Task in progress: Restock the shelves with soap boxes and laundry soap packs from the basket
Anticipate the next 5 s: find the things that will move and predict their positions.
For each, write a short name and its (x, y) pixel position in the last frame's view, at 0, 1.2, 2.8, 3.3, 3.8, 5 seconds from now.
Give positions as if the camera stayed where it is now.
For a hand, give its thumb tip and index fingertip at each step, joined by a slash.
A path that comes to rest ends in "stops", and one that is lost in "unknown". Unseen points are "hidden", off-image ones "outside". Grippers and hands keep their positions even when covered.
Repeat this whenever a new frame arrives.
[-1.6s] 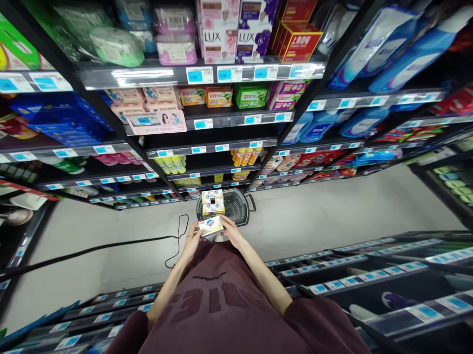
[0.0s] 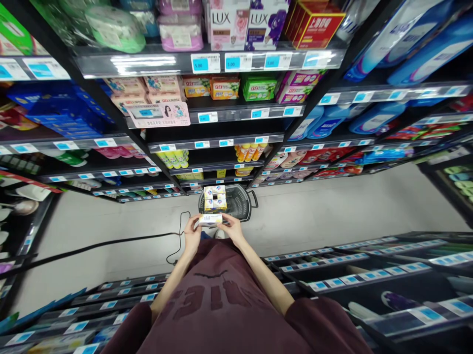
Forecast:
white and yellow soap box: (211, 219) (206, 223) outside outside outside outside
left hand: (202, 227)/(200, 216) (194, 222)/(194, 216) unknown
right hand: (217, 225)/(219, 214) (211, 221)/(212, 217) outside outside outside outside

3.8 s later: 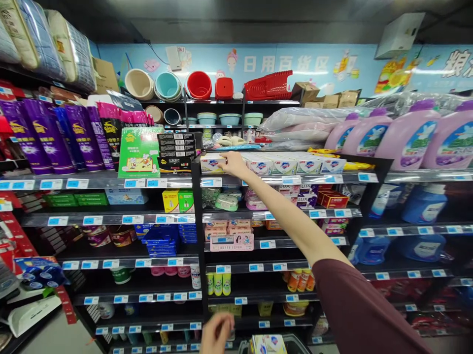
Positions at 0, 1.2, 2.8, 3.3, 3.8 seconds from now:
left hand: (231, 299)/(233, 308) (204, 163)/(210, 160) (257, 348)/(259, 345) outside outside
right hand: (218, 164)/(219, 156) (217, 166)/(218, 158) (277, 341)/(268, 329) outside outside

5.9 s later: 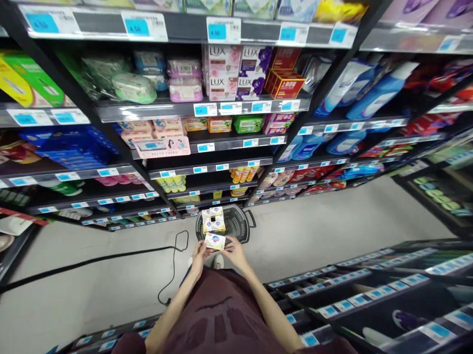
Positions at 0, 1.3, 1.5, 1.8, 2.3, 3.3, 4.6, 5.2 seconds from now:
white and yellow soap box: (215, 241) (208, 239) (207, 240) (207, 239) (211, 235) (209, 241) (226, 253) (217, 250)
left hand: (206, 243)/(204, 242) (196, 245)/(197, 244) (196, 246)/(197, 245) (197, 245)/(197, 244) (203, 244)/(200, 240) (200, 249)/(195, 241) (220, 255)/(221, 270) (213, 263)/(206, 246)

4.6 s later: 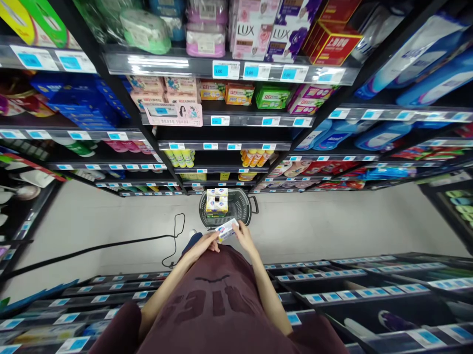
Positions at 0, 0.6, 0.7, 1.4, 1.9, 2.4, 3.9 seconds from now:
white and yellow soap box: (225, 230) (217, 226) stops
left hand: (219, 231)/(219, 244) (212, 236)/(207, 220) stops

